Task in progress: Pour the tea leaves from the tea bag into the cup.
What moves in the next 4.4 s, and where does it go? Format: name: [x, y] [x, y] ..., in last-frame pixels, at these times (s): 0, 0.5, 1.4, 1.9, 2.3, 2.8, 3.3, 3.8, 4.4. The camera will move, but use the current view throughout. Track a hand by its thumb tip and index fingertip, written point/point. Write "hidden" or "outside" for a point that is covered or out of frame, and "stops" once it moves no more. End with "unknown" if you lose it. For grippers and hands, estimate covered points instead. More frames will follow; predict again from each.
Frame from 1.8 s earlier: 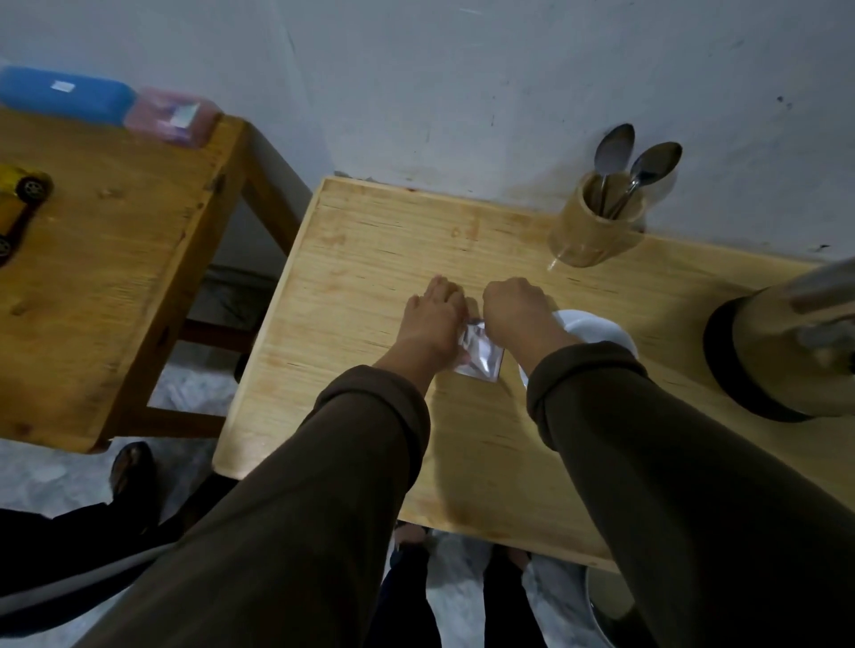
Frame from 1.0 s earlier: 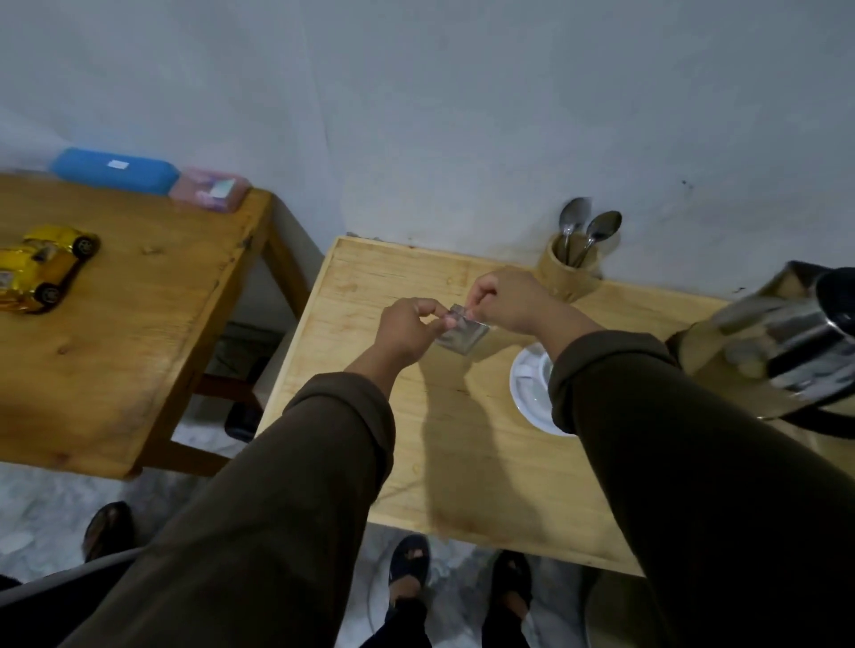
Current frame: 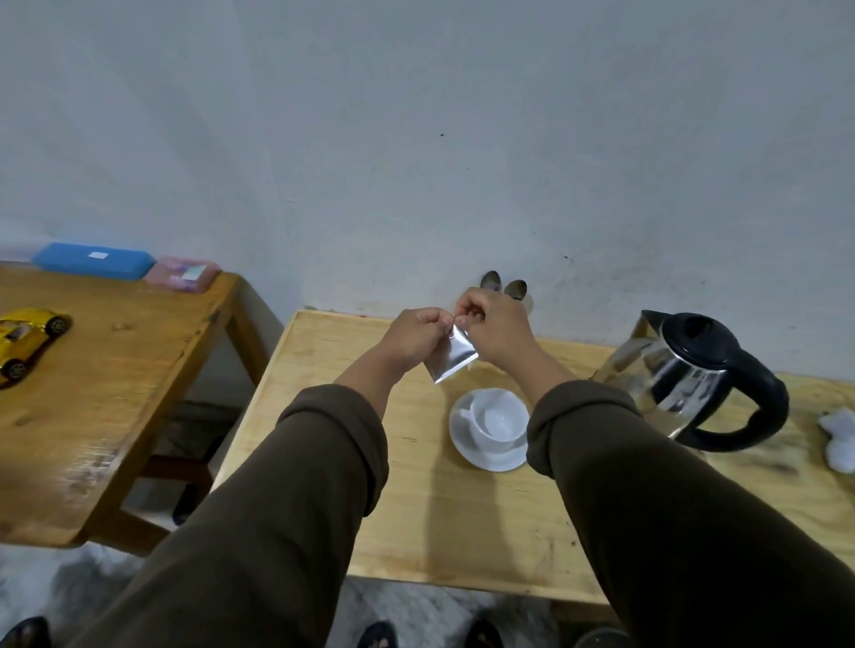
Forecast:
silver foil tea sachet: [452, 355] [471, 342] [466, 337] [464, 340] [479, 344] [493, 366] [501, 406] [509, 416] [505, 403]
left hand: [445, 324]/[452, 337] [467, 315]/[478, 328] [464, 312]/[472, 324] [460, 307]/[472, 330] [469, 320]/[477, 339] [480, 348]/[486, 360] [481, 402]/[481, 409] [502, 396]/[491, 406] [480, 386]/[483, 393]
right hand: [461, 321]/[456, 321] [478, 305]/[474, 307] [479, 320]/[475, 319] [486, 333]/[482, 333] [503, 339]/[502, 341] [518, 354]/[518, 354] [512, 403]/[508, 402] [518, 419]/[509, 413] [516, 402]/[516, 401]

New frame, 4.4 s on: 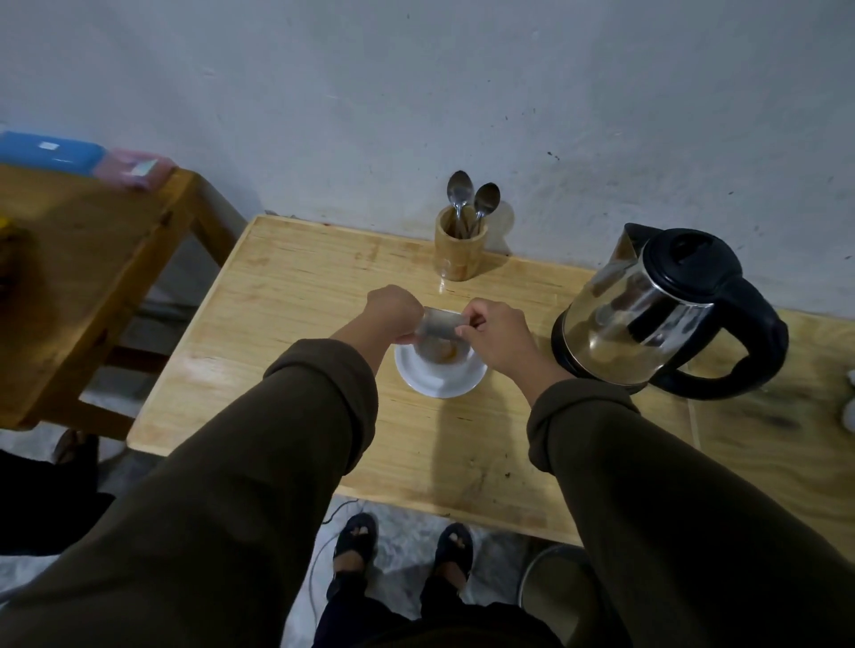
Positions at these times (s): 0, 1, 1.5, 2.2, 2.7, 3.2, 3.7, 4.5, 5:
silver foil tea sachet: [440, 327] [450, 319] [452, 318] [452, 317] [450, 319] [448, 316] [451, 331] [375, 317] [331, 366]
left hand: [417, 307]/[422, 315] [440, 322]/[451, 317] [449, 325]/[443, 318] [451, 324]/[443, 314] [448, 325]/[443, 319] [451, 327]/[444, 319] [442, 326]/[448, 333] [350, 319]/[344, 295] [300, 368]/[307, 360]
right hand: [460, 327]/[460, 327] [461, 322]/[466, 325] [467, 325]/[459, 324] [465, 319]/[465, 321] [464, 319]/[461, 322] [464, 322]/[464, 324] [470, 311]/[474, 343] [386, 334]/[384, 333] unknown

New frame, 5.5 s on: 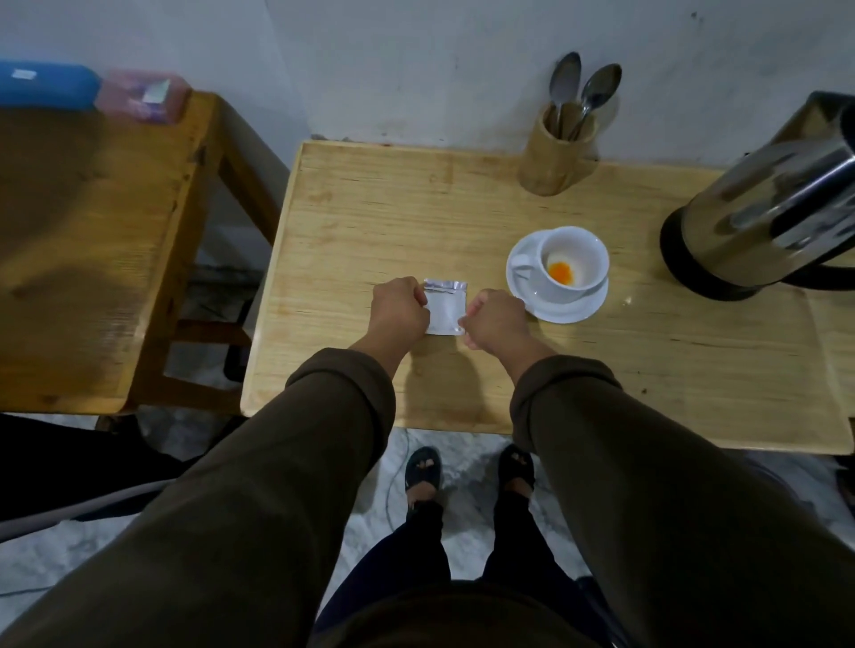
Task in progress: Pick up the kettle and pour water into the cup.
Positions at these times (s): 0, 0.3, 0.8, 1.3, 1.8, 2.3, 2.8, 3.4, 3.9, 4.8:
steel kettle with black handle: [772, 207] [772, 207] [772, 207] [750, 199] [732, 198] [727, 195] [692, 212] [681, 212] [689, 214] [689, 212]
left hand: [413, 306]/[422, 304] [458, 289]/[459, 289] [558, 321]/[538, 313] [579, 331]/[539, 309] [572, 333]/[534, 317] [582, 315]/[555, 312] [573, 320]/[550, 319] stops
right hand: [460, 319]/[463, 320] [506, 262]/[500, 270] [741, 183]/[727, 194] outside outside outside outside outside/[848, 106] outside/[846, 103] outside/[850, 93]

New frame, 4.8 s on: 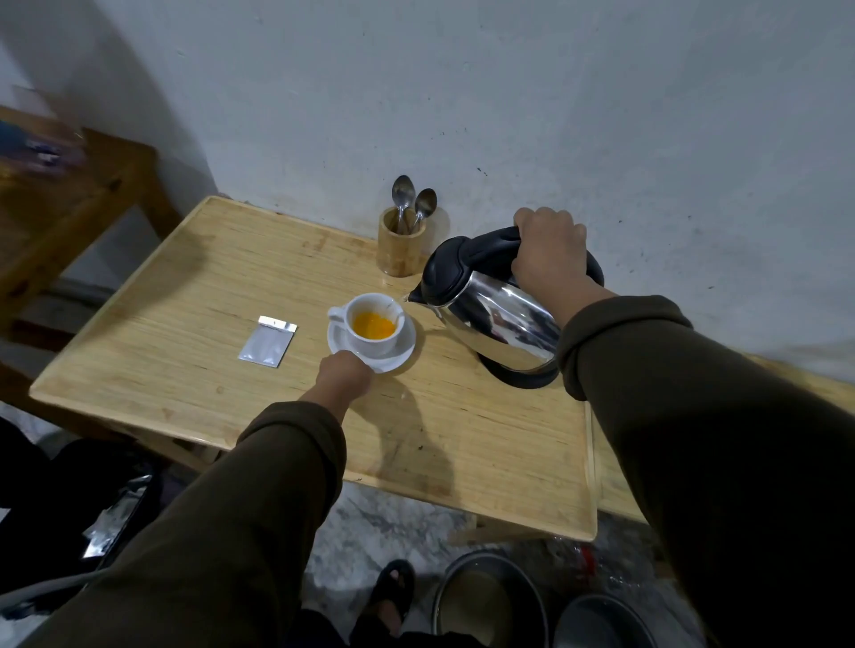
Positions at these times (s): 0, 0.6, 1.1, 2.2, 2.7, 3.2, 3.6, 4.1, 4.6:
steel kettle with black handle: [496, 309] [495, 310] [494, 310] [493, 311] [501, 307] [542, 301] [560, 308] [551, 307] [548, 311]
left hand: [359, 365]/[350, 368] [358, 366]/[348, 366] [360, 370]/[351, 369] [360, 372]/[349, 370] [362, 371]/[351, 369] [365, 374]/[353, 364] [374, 376]/[349, 356] [371, 373]/[347, 361] [355, 365]/[347, 370]
right hand: [530, 243]/[524, 224] [528, 245]/[524, 224] [528, 248]/[525, 228] [527, 247]/[522, 228] [555, 251]/[547, 237] [620, 293]/[624, 276] [628, 325]/[634, 311] [609, 331]/[617, 314] [600, 340]/[633, 330]

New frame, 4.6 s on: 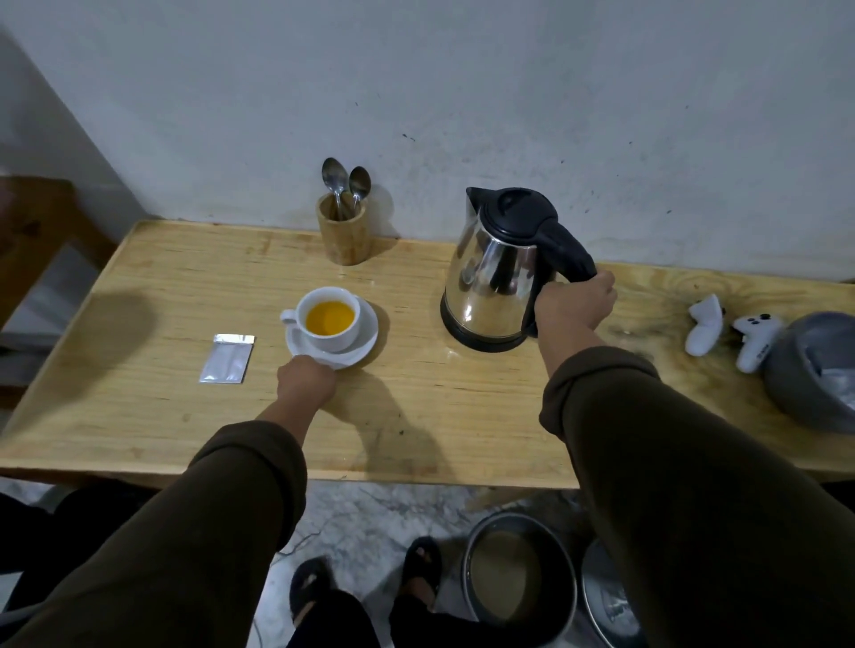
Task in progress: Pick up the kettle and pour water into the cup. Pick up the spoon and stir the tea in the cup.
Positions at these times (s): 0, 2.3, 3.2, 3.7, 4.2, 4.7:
steel kettle with black handle: [500, 270] [522, 270] stops
metal spoon: [357, 199] [351, 189] [352, 192] [349, 284] [322, 291] [334, 299]
left hand: [318, 365]/[312, 370] [298, 341]/[282, 311] [294, 342]/[283, 312] [291, 324]/[296, 337] [287, 312]/[254, 349] unknown
right hand: [554, 289]/[587, 272] [332, 206]/[345, 204] [357, 177]/[355, 180] [343, 275]/[351, 287] [316, 279]/[320, 285] [328, 283]/[335, 293]

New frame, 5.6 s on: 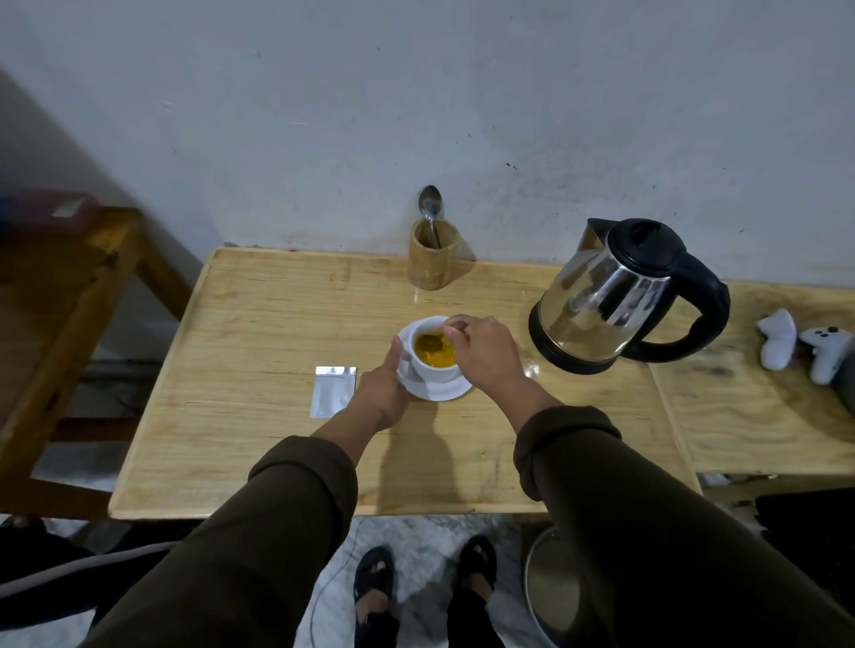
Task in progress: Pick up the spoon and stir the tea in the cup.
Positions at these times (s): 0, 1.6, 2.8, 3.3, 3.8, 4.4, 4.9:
metal spoon: [448, 333] [456, 329] [458, 331] [446, 342] [472, 350] [491, 364] [514, 392]
left hand: [415, 373]/[417, 356] [444, 359]/[427, 356] unknown
right hand: [451, 325]/[443, 330] [458, 317]/[452, 320] [458, 316]/[454, 321] [444, 335]/[439, 336] [492, 345]/[485, 347] [510, 389]/[511, 386] [523, 420]/[521, 412]

